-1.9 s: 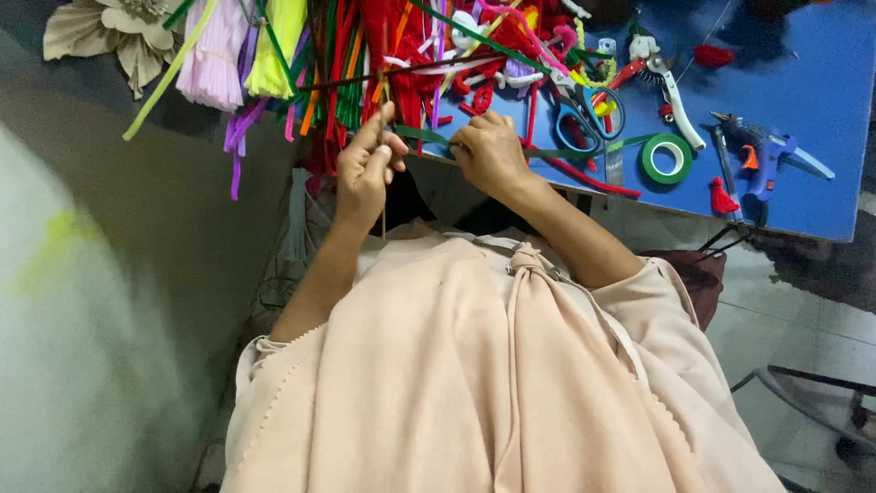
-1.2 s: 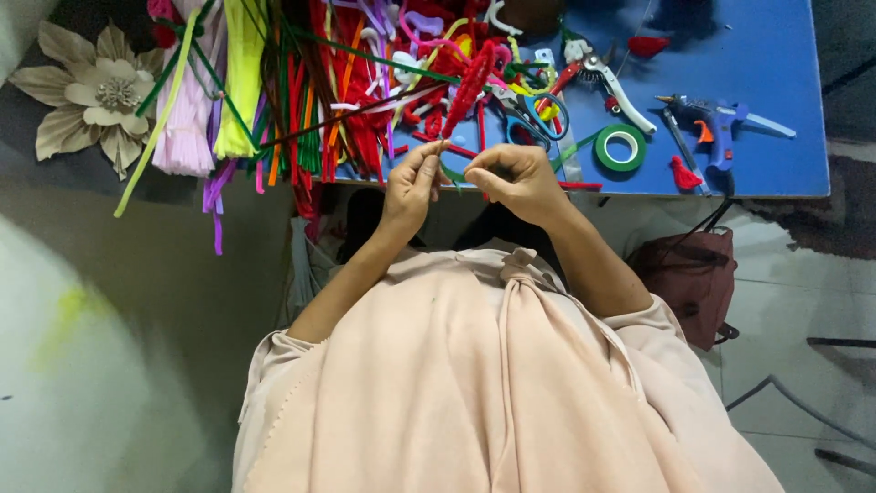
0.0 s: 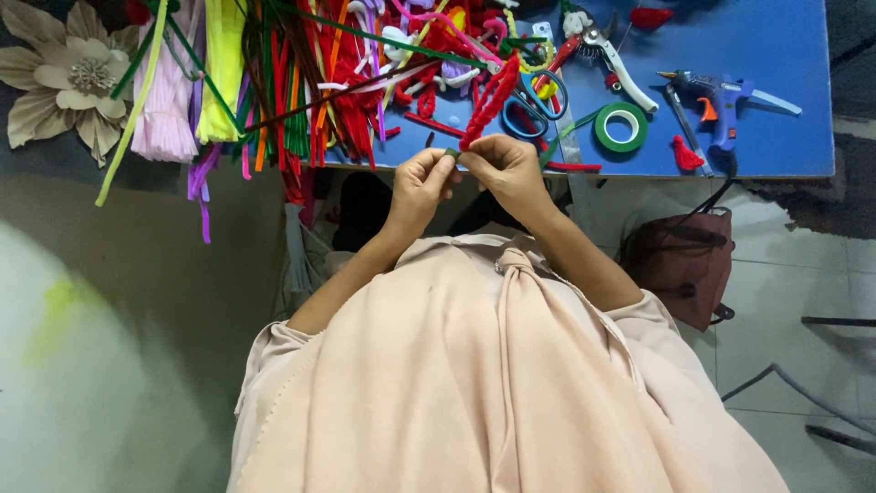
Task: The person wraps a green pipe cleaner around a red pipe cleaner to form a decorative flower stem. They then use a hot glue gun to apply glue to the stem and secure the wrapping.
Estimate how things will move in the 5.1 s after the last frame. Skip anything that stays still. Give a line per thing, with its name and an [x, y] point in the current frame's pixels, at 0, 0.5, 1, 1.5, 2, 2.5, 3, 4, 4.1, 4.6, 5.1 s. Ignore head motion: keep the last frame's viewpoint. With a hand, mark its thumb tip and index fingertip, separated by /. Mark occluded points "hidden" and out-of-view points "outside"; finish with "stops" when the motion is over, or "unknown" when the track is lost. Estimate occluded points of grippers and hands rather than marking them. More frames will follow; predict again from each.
red pipe cleaner flower on a thin stick: [468, 138] [473, 138] [472, 135] [472, 142] [471, 141] [452, 131] [454, 133] [468, 137] [471, 139] [470, 141] [477, 143]
strip of green floral tape: [458, 159] [459, 156] hidden hidden hidden [464, 169] [470, 154] [489, 165] [493, 165] stops
left hand: [449, 156]/[460, 162] [453, 163]/[448, 156] [455, 161]/[461, 149] [454, 164]/[463, 159] [463, 162]/[466, 160] [447, 151]/[449, 139] [446, 144]/[453, 137] [453, 155]/[460, 143] [456, 158]/[462, 146] [455, 149]/[462, 156] [459, 159]/[468, 155]
right hand: [461, 157]/[466, 151] [466, 154]/[467, 156] [469, 152]/[467, 152] [467, 157]/[466, 150] [468, 153]/[464, 152] [469, 167]/[466, 164] [478, 152]/[472, 146] [463, 159]/[467, 160] [465, 154]/[468, 156] stops

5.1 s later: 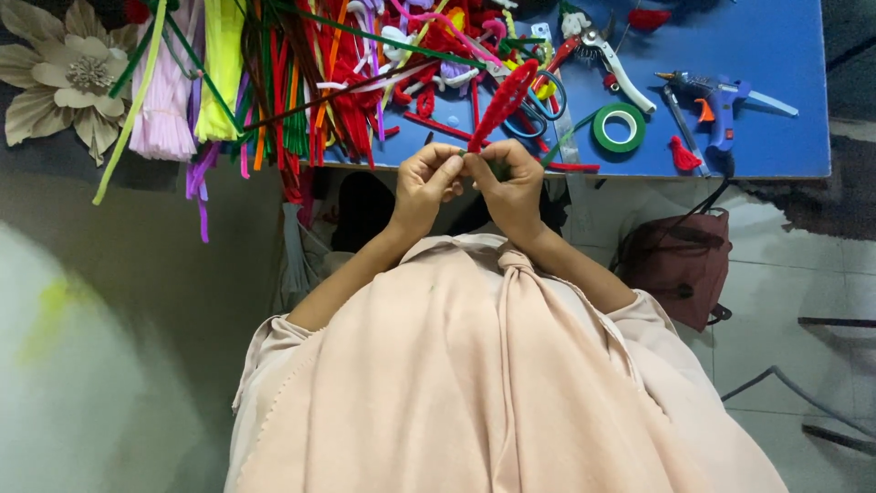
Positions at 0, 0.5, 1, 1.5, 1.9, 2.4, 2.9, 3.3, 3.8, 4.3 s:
red pipe cleaner flower on a thin stick: [476, 142] [476, 149] [478, 146] [479, 146] [485, 147] [484, 149] [477, 145] [484, 154] [484, 151] [489, 160]
left hand: [457, 158]/[467, 154] [462, 157]/[461, 165] [466, 159]/[465, 162] [462, 158]/[470, 168] [473, 164]/[479, 174] [474, 167]/[478, 158] [463, 159]/[473, 158] [467, 166]/[479, 177] [472, 165]/[476, 166] [474, 174]/[483, 180]
right hand: [469, 156]/[480, 158] [469, 162]/[466, 159] [471, 156]/[472, 160] [471, 156]/[470, 158] [474, 155]/[475, 159] [483, 156]/[480, 163] [480, 151]/[483, 151] [478, 161]/[477, 161] [480, 161]/[479, 156] [485, 168]/[483, 170]

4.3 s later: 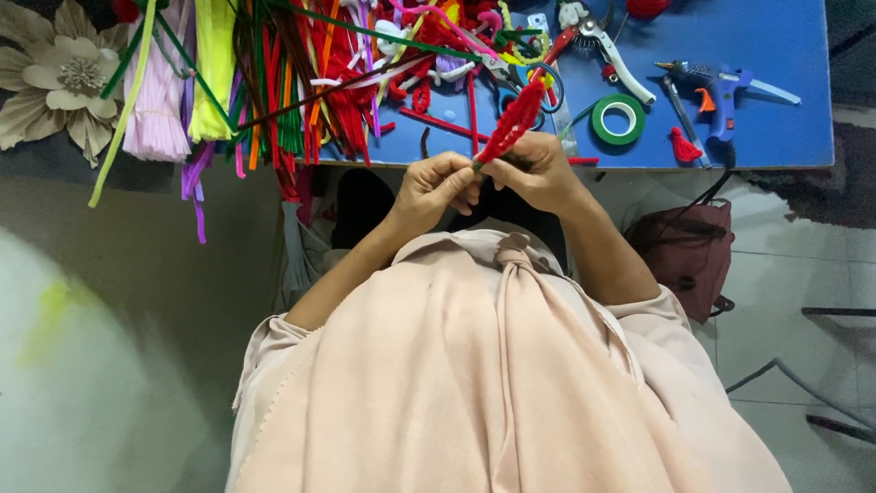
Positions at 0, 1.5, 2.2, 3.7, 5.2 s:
red pipe cleaner flower on a thin stick: [485, 155] [482, 145] [485, 149] [490, 133] [481, 118]
left hand: [471, 169]/[479, 175] [466, 163]/[476, 170] [470, 164]/[480, 174] [478, 146]/[491, 156] [481, 116]/[494, 125]
right hand: [481, 162]/[479, 165] [477, 155]/[473, 159] [477, 154]/[475, 163] [488, 142]/[488, 145] [474, 139]/[469, 141]

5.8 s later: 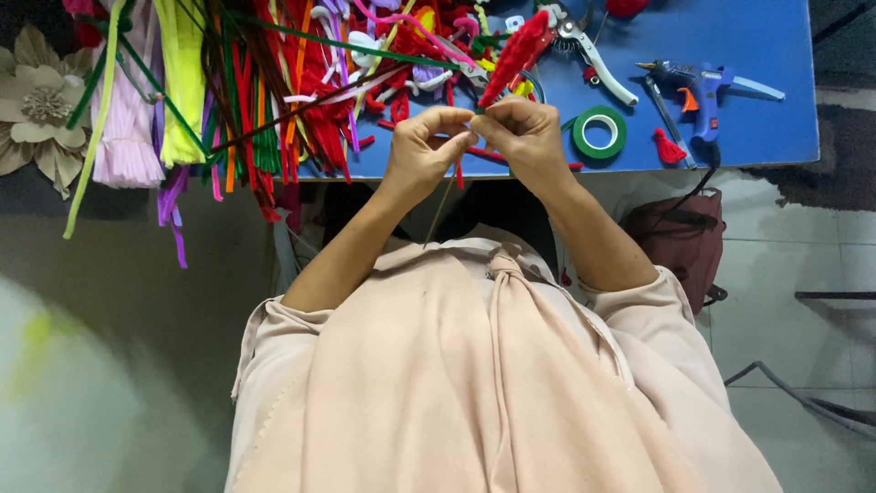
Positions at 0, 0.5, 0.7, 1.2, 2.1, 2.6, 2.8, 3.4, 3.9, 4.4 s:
red pipe cleaner flower on a thin stick: [483, 105] [478, 109] [480, 105] [485, 102] [471, 108] [470, 102] [471, 98] [481, 109] [473, 107] [423, 83]
strip of green floral tape: [465, 131] [476, 119] [478, 116] [484, 111] [478, 113] [474, 115] [476, 116] [482, 117] [493, 133] [511, 111]
left hand: [476, 137]/[473, 116] [473, 133]/[479, 129] [487, 142]/[485, 125] [480, 134]/[488, 131] [478, 115]/[468, 111] [464, 103]/[481, 99] [477, 112]/[471, 108] [482, 133]/[478, 118] [474, 122]/[473, 129] [427, 104]/[430, 108]
right hand: [474, 122]/[482, 125] [473, 123]/[476, 127] [474, 118]/[478, 119] [482, 119]/[482, 121] [470, 125]/[469, 123] [476, 120]/[474, 133] [474, 113]/[473, 125] [485, 129]/[481, 130] [508, 119]/[496, 115] [616, 125]/[621, 107]

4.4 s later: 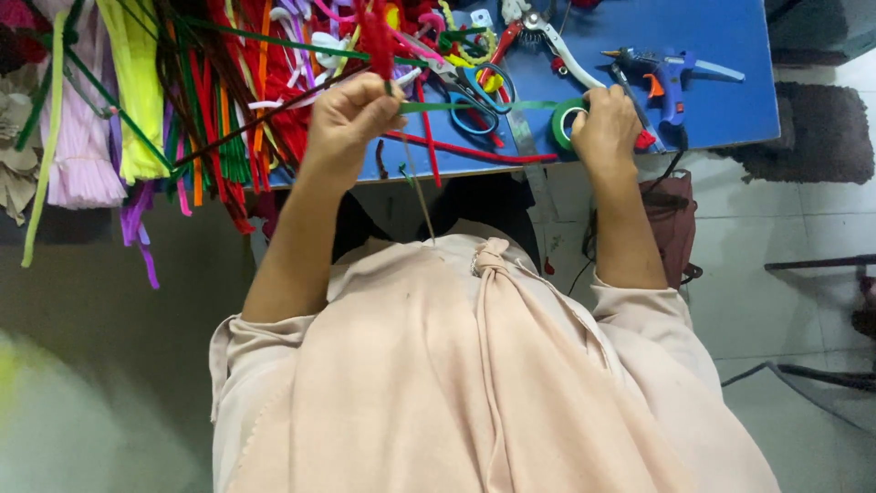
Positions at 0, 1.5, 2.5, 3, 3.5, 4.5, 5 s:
red pipe cleaner flower on a thin stick: [387, 82] [336, 100] [343, 83] [345, 86] [351, 72] [352, 63] [356, 56]
strip of green floral tape: [479, 105] [413, 192] [421, 186] [427, 192] [425, 185] stops
roll of green floral tape: [572, 126] [550, 124] stops
left hand: [393, 103]/[396, 106] [342, 119]/[345, 128] [337, 91]/[365, 87] [342, 98]/[368, 101] [359, 91]/[367, 108] [365, 86]/[358, 96] [370, 91]/[367, 75]
right hand: [582, 114]/[587, 96] [356, 131]/[348, 138] [360, 115]/[361, 129] [369, 123]/[396, 147] [369, 106]/[368, 122] [370, 103]/[373, 115] [374, 100]/[371, 113]

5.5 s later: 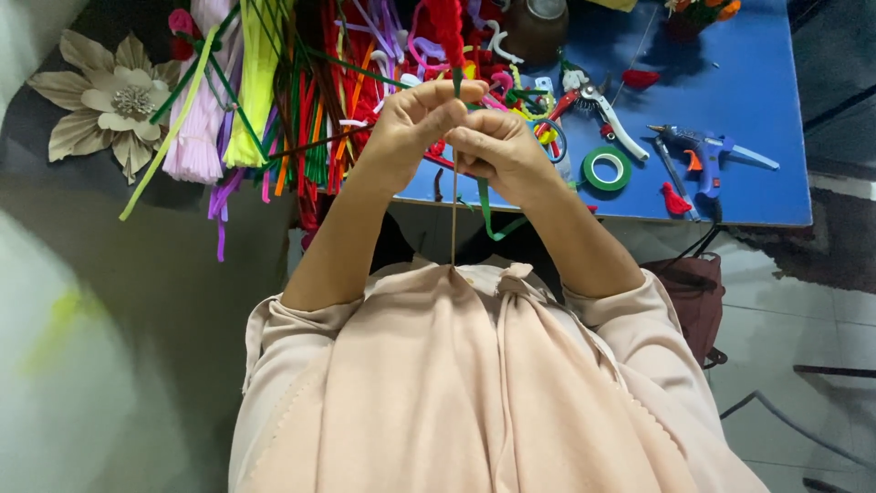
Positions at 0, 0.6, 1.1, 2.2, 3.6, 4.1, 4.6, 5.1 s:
red pipe cleaner flower on a thin stick: [457, 89] [460, 93] [463, 70] [432, 134] [452, 140] [455, 138] stops
strip of green floral tape: [486, 208] [490, 208] [489, 195] [475, 164] [482, 214] [489, 220] stops
left hand: [459, 107]/[480, 91] [459, 108]/[481, 123] [465, 88]/[469, 99] [455, 171]/[444, 150] [471, 177]/[466, 166] [463, 167]/[473, 172] [460, 166]/[473, 173] [464, 164]/[467, 176]
right hand: [454, 136]/[456, 149] [460, 142]/[463, 158] [465, 111]/[467, 131] [435, 157]/[439, 161] [462, 179]/[459, 184] [462, 186]/[462, 195] [463, 190]/[464, 194] [461, 183]/[466, 195]

